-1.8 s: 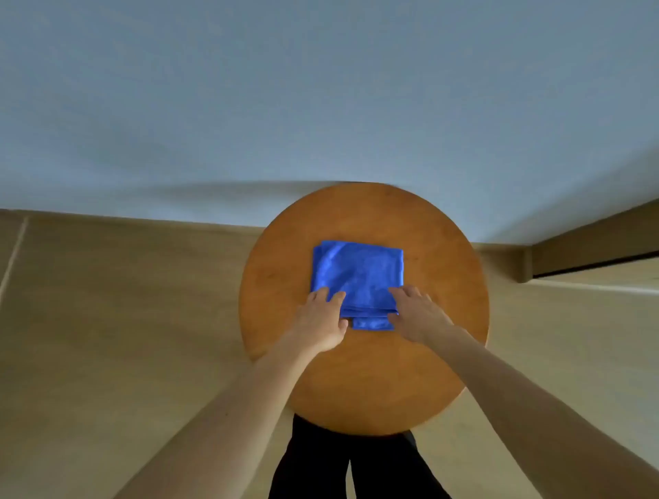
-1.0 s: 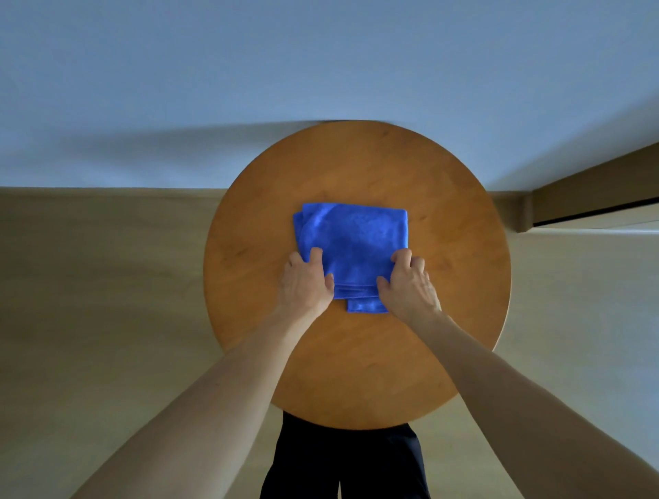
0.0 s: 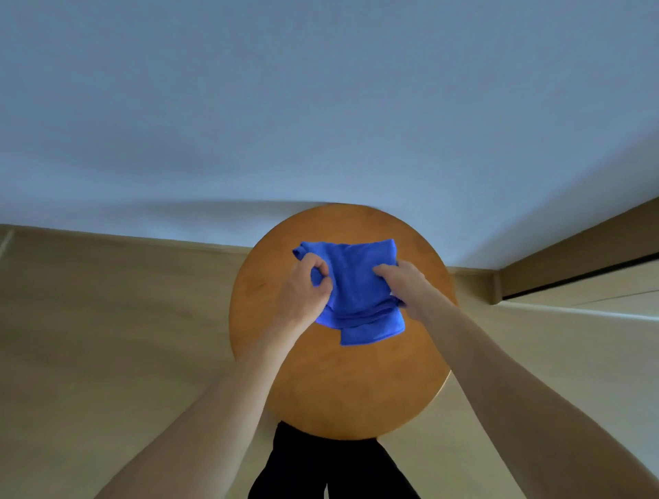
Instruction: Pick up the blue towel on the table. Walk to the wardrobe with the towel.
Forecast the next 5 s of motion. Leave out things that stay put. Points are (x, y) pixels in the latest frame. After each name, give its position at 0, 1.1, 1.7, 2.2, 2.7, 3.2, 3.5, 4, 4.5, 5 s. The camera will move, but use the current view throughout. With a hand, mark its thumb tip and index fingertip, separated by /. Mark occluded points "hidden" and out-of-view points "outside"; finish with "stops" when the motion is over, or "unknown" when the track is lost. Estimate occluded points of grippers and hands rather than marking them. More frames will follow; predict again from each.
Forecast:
blue towel: (356, 287) (121, 320) outside outside outside outside outside outside outside outside
left hand: (322, 282)/(326, 277) (23, 335)/outside outside outside outside outside outside outside outside outside
right hand: (376, 271)/(376, 276) (126, 271)/(155, 262) outside outside outside outside outside outside outside outside

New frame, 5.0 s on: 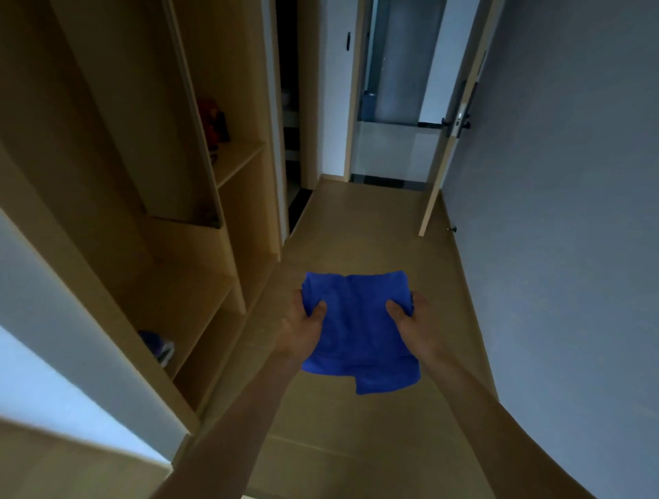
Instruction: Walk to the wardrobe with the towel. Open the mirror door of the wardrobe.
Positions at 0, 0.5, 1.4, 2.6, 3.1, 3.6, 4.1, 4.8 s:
blue towel: (358, 328) (314, 261) (285, 188) (245, 171) (235, 165) (227, 156) (233, 151) (231, 144)
left hand: (321, 297)/(302, 292) (282, 248)/(274, 247) (259, 181)/(255, 182) (226, 164)/(199, 163) (214, 166)/(214, 151) (205, 152)/(183, 144) (210, 144)/(205, 154) (200, 123)/(207, 133)
right hand: (387, 300)/(389, 306) (332, 236)/(335, 241) (294, 169)/(297, 170) (239, 155)/(233, 152) (227, 149)/(219, 145) (223, 139)/(220, 146) (230, 129)/(216, 129) (229, 130)/(222, 127)

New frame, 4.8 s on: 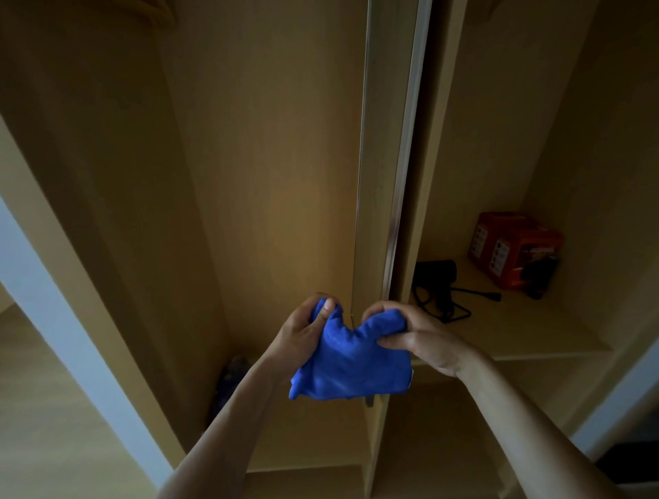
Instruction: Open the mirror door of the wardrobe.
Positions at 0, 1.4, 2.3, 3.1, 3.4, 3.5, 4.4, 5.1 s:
blue towel: (352, 362) (389, 338) (424, 287) (412, 301) (424, 323) (430, 332) (549, 426) (619, 463)
framed mirror door: (386, 180) (386, 180) (386, 180) (387, 161) (392, 163) (393, 165) (429, 196) (450, 207)
left hand: (332, 299)/(340, 316) (385, 298)/(376, 293) (377, 232)/(387, 228) (410, 235)/(402, 223) (427, 259)/(413, 248) (431, 267)/(415, 256) (545, 339)/(492, 305) (619, 375)/(556, 331)
right hand: (372, 338)/(362, 325) (386, 293)/(382, 278) (404, 258)/(402, 237) (397, 267)/(394, 240) (404, 291)/(402, 261) (412, 298)/(409, 267) (508, 370)/(489, 336) (575, 407)/(542, 361)

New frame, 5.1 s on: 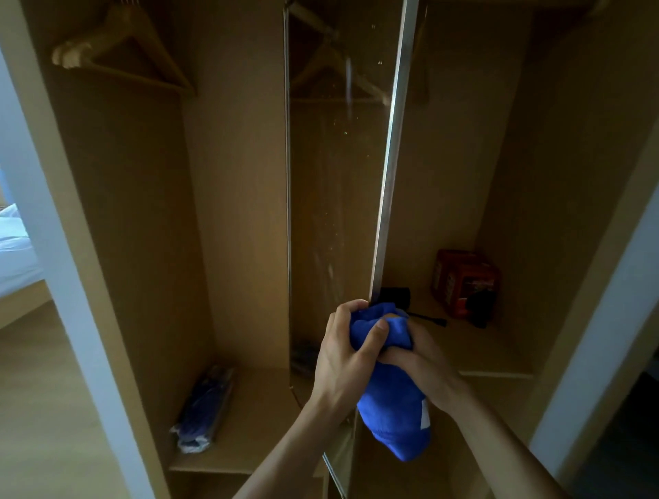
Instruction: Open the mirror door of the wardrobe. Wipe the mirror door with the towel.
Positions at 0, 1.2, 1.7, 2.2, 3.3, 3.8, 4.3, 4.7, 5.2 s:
blue towel: (390, 383) (417, 345) hidden hidden hidden hidden (374, 208) (383, 138) (380, 65)
framed mirror door: (335, 226) (328, 212) (328, 205) (328, 202) (324, 207) (329, 130) stops
left hand: (385, 321)/(372, 302) (404, 306)/(402, 282) (283, 270)/(280, 251) (275, 273)/(237, 240) (284, 258)/(250, 223) (278, 254)/(248, 219) (287, 178)/(246, 141) (288, 106)/(240, 66) (278, 69)/(231, 29)
right hand: (375, 350)/(364, 323) (410, 322)/(409, 313) unknown

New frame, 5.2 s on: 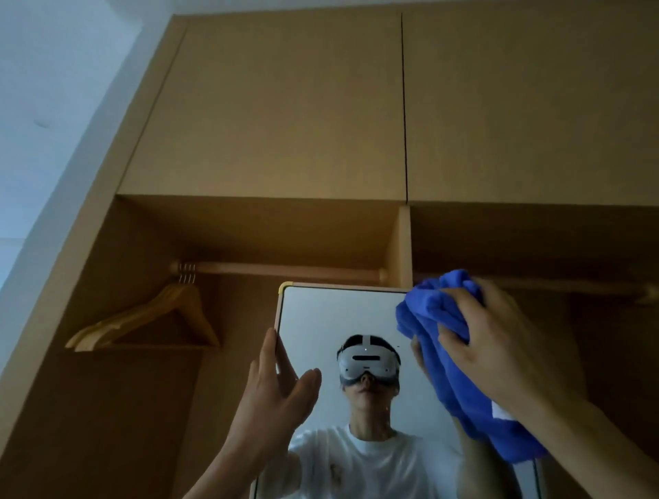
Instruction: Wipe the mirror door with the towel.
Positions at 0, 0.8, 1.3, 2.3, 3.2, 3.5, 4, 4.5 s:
blue towel: (453, 370) (314, 323) (311, 310) (334, 324) (366, 385) (388, 345) (410, 349) (435, 371)
left hand: (318, 366)/(270, 321) (281, 378)/(270, 329) (271, 366)/(268, 333) (259, 356)/(277, 339) (272, 377)/(270, 346) (283, 382)/(267, 352) (297, 386)/(266, 356) (308, 376)/(270, 353)
right hand: (440, 331)/(446, 301) (322, 346)/(295, 307) (318, 310)/(285, 290) (337, 325)/(312, 300) (380, 404)/(354, 380) (401, 356)/(374, 327) (419, 363)/(392, 329) (445, 389)/(415, 351)

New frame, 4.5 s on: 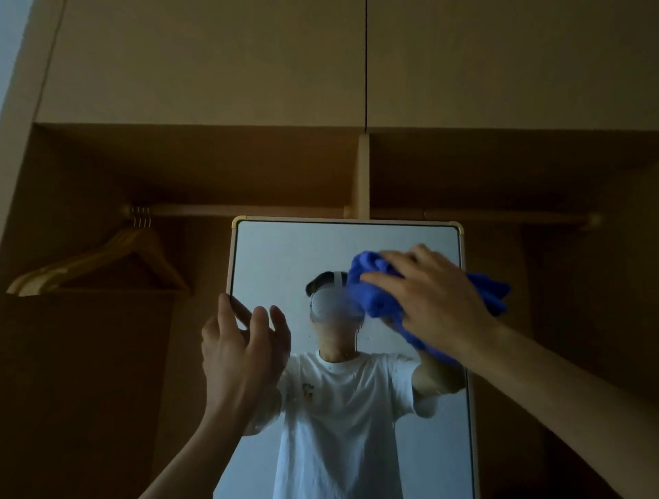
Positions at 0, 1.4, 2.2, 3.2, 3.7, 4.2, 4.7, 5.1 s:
blue towel: (386, 295) (442, 304) (388, 303) (262, 295) (248, 347) (250, 355) (258, 367) (263, 405)
left hand: (262, 305)/(225, 288) (271, 307)/(227, 280) (217, 303)/(225, 280) (173, 318)/(224, 314) (172, 332)/(224, 330) (176, 340)/(224, 332) (191, 347)/(223, 332) (207, 362)/(220, 338)
right hand: (395, 311)/(368, 278) (447, 297)/(435, 262) (387, 256)/(403, 237) (264, 293)/(237, 280) (264, 365)/(237, 337) (264, 367)/(238, 339) (275, 375)/(251, 350) (279, 415)/(253, 385)

